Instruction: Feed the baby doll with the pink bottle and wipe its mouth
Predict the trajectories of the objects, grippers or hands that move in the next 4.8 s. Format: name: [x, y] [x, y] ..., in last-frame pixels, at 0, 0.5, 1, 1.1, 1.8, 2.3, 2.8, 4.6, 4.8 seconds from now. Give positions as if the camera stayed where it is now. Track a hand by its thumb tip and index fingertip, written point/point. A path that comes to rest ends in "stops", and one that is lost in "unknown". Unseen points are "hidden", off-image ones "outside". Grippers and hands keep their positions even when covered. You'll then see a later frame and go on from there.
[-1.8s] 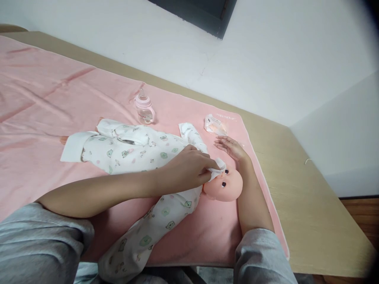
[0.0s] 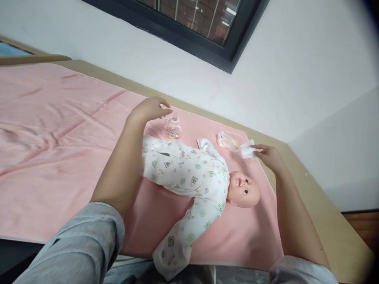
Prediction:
white folded wipe: [248, 150] [232, 140] stops
pink baby bottle: [172, 126] [173, 125] [172, 126] [173, 126] [173, 121] [209, 121] [235, 153] [266, 144] [261, 155]
clear bottle cap: hidden [248, 159] [248, 159] [248, 159] [250, 159] [270, 141] [267, 148] [282, 143] [270, 152]
left hand: [173, 113]/[171, 111] [173, 130]/[173, 123] [174, 132]/[169, 121] [176, 132]/[169, 120] [177, 126]/[174, 113] [207, 132]/[212, 108] [229, 161]/[241, 130] [269, 258]/[303, 255] outside
right hand: [256, 152]/[251, 147] [238, 140]/[237, 136] [252, 154]/[257, 151] [248, 157]/[257, 154] [245, 160]/[256, 157] [262, 146]/[272, 138] [253, 161]/[274, 133] [260, 147]/[301, 136] [256, 153]/[282, 147]

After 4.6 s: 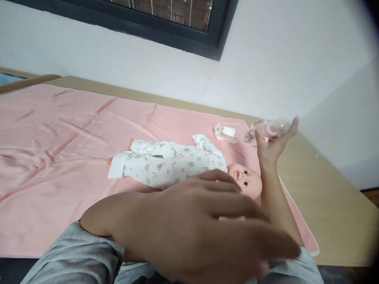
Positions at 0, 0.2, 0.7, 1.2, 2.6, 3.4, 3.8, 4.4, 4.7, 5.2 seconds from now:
pink baby bottle: [262, 131] [261, 143] [264, 147] [261, 147] stops
clear bottle cap: [280, 127] [270, 138] [275, 142] [271, 140] stops
left hand: [257, 266]/[296, 261] outside unknown
right hand: [256, 134]/[300, 115] [255, 142]/[283, 131] [260, 147]/[284, 143] [264, 148]/[279, 143] [233, 152]/[229, 150] [233, 152]/[229, 150] [233, 152]/[229, 149] [233, 152]/[229, 149] [235, 151]/[231, 149] [261, 143]/[281, 130]

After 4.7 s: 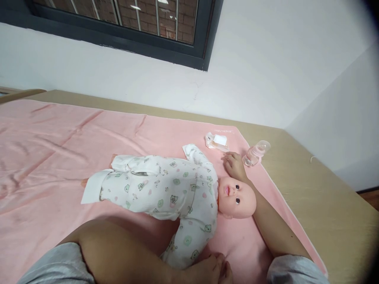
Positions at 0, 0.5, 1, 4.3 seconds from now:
pink baby bottle: [255, 155] [253, 155] [254, 155] [148, 140]
clear bottle cap: [262, 148] [262, 148] [263, 147] [249, 157]
left hand: [217, 265]/[217, 264] [216, 267]/[224, 274] outside [147, 145]/[148, 129]
right hand: [228, 161]/[223, 159] [253, 151]/[272, 137] [250, 153]/[275, 142] [244, 155]/[253, 152]

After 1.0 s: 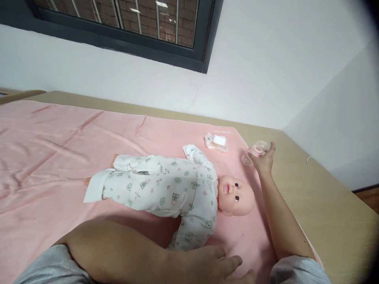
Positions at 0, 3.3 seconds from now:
pink baby bottle: [252, 155] [149, 141]
clear bottle cap: [261, 148] [248, 157]
left hand: outside [148, 145]/[149, 130]
right hand: [248, 153]/[272, 143] [242, 155]/[251, 152]

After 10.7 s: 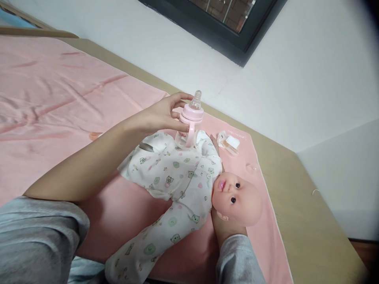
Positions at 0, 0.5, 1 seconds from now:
left hand: [191, 131]/[197, 103] [195, 129]/[192, 94] [195, 129]/[193, 90]
right hand: [199, 193]/[200, 183] [207, 191]/[209, 183] [204, 192]/[207, 184]

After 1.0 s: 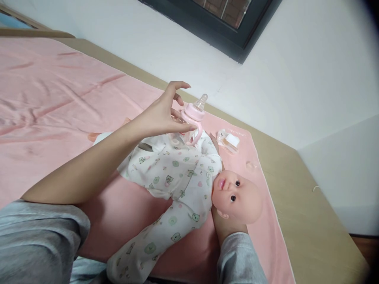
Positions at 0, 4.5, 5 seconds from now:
pink baby bottle: [189, 123] [201, 176] [201, 176]
left hand: [194, 128]/[190, 88] [190, 177]/[210, 172] [190, 177]/[209, 172]

